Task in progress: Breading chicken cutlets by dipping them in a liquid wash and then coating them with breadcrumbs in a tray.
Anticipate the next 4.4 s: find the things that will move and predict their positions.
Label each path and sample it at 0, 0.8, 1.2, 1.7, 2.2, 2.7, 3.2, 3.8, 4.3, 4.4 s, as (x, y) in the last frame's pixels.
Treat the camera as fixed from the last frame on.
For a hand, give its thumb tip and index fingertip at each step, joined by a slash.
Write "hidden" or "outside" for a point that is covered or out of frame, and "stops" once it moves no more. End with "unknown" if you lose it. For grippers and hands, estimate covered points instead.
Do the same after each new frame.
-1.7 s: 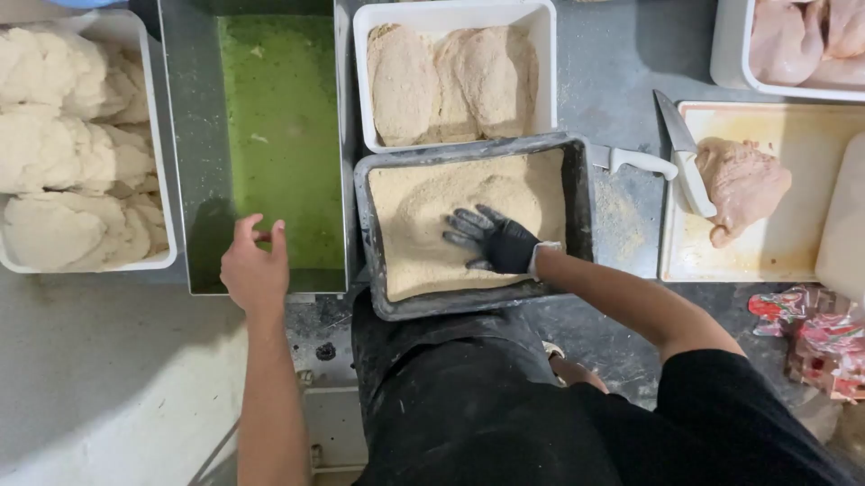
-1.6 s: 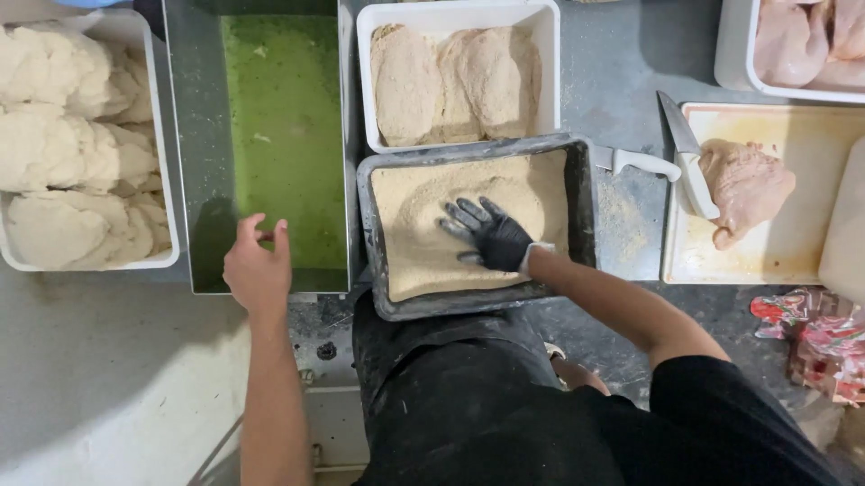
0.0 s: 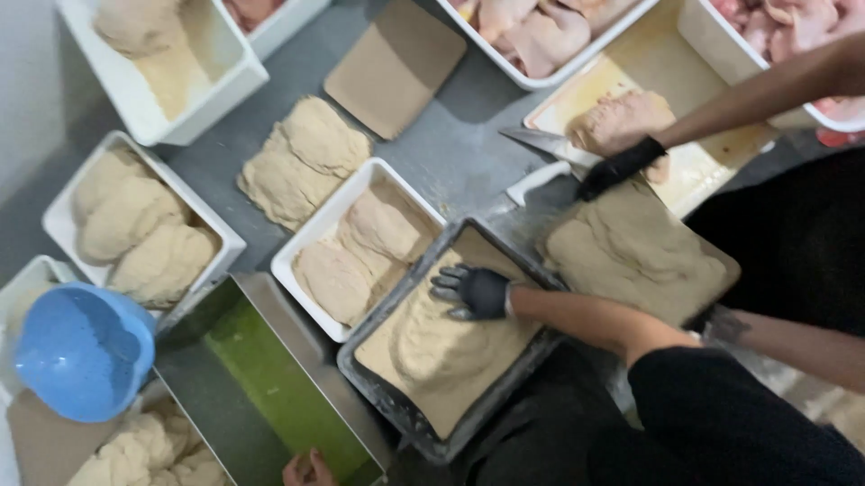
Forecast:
breaded chicken cutlet: (439, 337) (437, 344) stops
right hand: (447, 317)/(429, 291) (450, 318)/(429, 294) (461, 285)/(472, 283) (475, 307)/(478, 279) (454, 339)/(442, 335) (495, 356)/(505, 320) (430, 300)/(424, 289) (438, 392)/(404, 369) (426, 419)/(398, 412) (426, 411)/(393, 398)

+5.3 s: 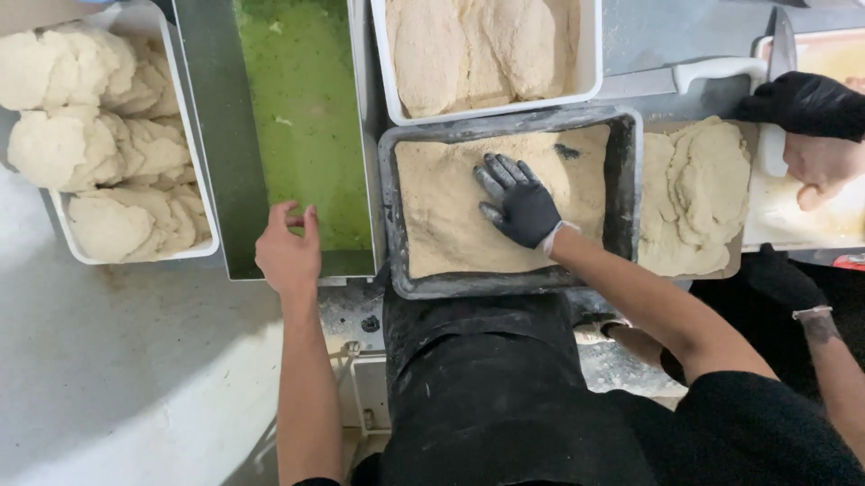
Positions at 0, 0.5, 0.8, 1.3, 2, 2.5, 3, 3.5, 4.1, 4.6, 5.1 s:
breaded chicken cutlet: (484, 203) (479, 203) (490, 194) (496, 196) (494, 202) (474, 213) (566, 116) outside outside stops
left hand: (310, 210)/(297, 206) (310, 212)/(298, 208) (312, 211)/(300, 207) (315, 210)/(302, 206) (316, 211)/(299, 205) (316, 212)/(300, 203) (319, 212)/(301, 199) (319, 205)/(302, 195) (316, 214)/(295, 205) (492, 25)/(473, 3) outside
right hand: (482, 209)/(478, 172) (492, 195)/(492, 151) (407, 205)/(409, 190) (434, 220)/(428, 171) (516, 185)/(523, 162) (510, 207)/(538, 159) (622, 97)/(635, 57) outside outside (551, 91)/(553, 79) (519, 217)/(511, 206)

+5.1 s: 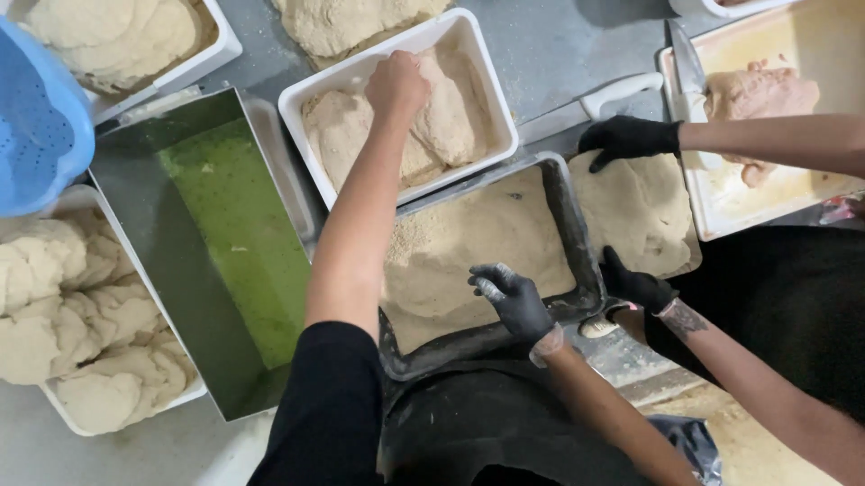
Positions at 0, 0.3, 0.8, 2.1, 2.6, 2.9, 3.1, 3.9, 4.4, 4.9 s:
oval chicken cutlet: (438, 111) (405, 107) (274, 297) (269, 331) (332, 345) (449, 268) (449, 268) (443, 263) (436, 269) (432, 263)
left hand: (421, 85)/(417, 79) (390, 149)/(381, 146) (252, 297)/(246, 297) (242, 370)/(234, 372) (352, 404)/(343, 402) (416, 385)/(379, 348) (332, 358)/(305, 346) (284, 335)/(272, 330) stops
right hand: (480, 282)/(470, 272) (489, 286)/(480, 279) (461, 295)/(456, 286) (427, 279)/(420, 232) (481, 249)/(475, 211) (501, 197)/(508, 171) (494, 192)/(487, 190) (468, 284)/(444, 272) (423, 298)/(398, 271) (460, 265)/(443, 225)

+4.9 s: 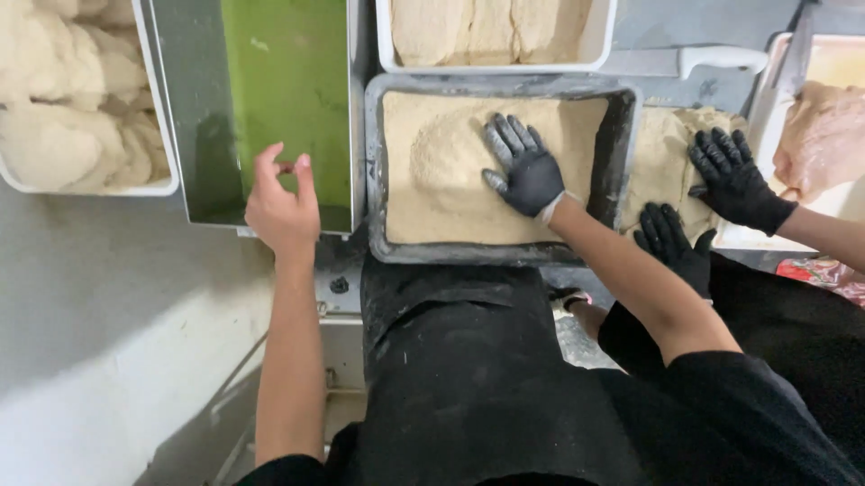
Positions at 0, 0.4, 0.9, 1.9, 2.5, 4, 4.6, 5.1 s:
oval chicken cutlet: (466, 162) (465, 170) (465, 170) (465, 170) (430, 159) (469, 167) (467, 170) (456, 159)
right hand: (489, 179)/(491, 130) (503, 181)/(529, 168) (547, 160)/(533, 144) (557, 115)/(543, 104) (421, 142)/(419, 129) (472, 164)/(464, 122) (402, 154)/(409, 142) (452, 178)/(443, 134)

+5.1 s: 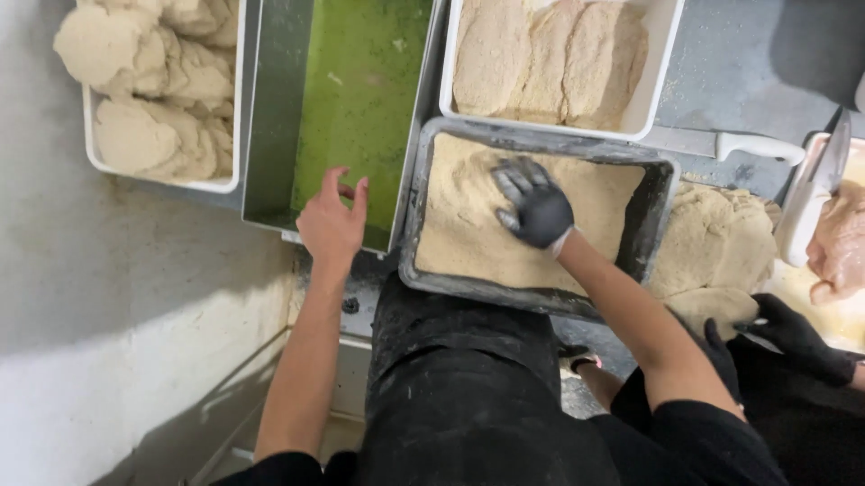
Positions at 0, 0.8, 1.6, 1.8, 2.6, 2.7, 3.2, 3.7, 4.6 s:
right hand: (491, 213)/(489, 171) (543, 209)/(577, 176) (547, 274)/(534, 263) (491, 298)/(476, 278) (582, 190)/(600, 165) (599, 168)/(604, 161) (458, 220)/(457, 173) (467, 215)/(461, 176) (538, 184)/(552, 168)

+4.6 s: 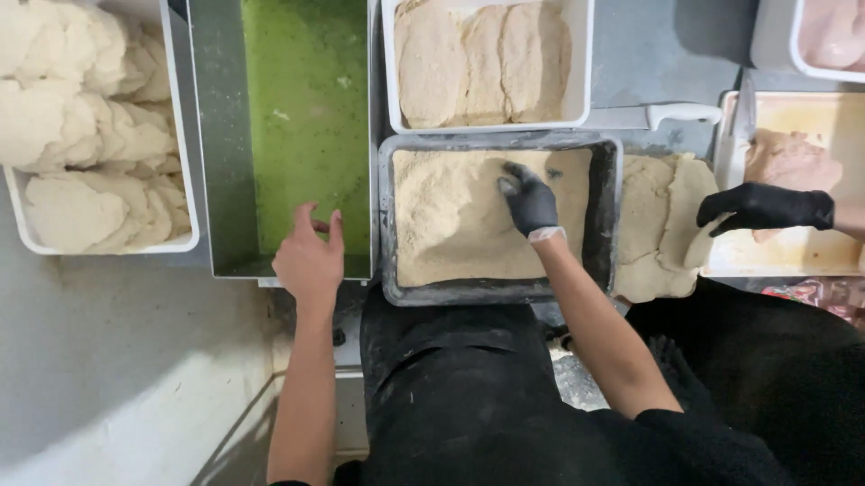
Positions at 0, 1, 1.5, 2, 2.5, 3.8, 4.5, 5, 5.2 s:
oval chicken cutlet: (476, 205) (569, 50) outside outside outside hidden hidden hidden hidden
floured chicken cutlet: (535, 62) (535, 62) (535, 62) (535, 62) (535, 62) (553, 51) (317, 199) (335, 178) (338, 176)
left hand: (338, 213)/(317, 209) (338, 214)/(315, 202) (346, 217)/(324, 206) (343, 231)/(313, 222) (358, 199)/(325, 186) (548, 32)/(556, 14) (306, 188)/(314, 176) (293, 153)/(300, 159) (291, 155)/(297, 163)
right hand: (498, 181)/(507, 164) (652, 13)/outside outside outside unknown

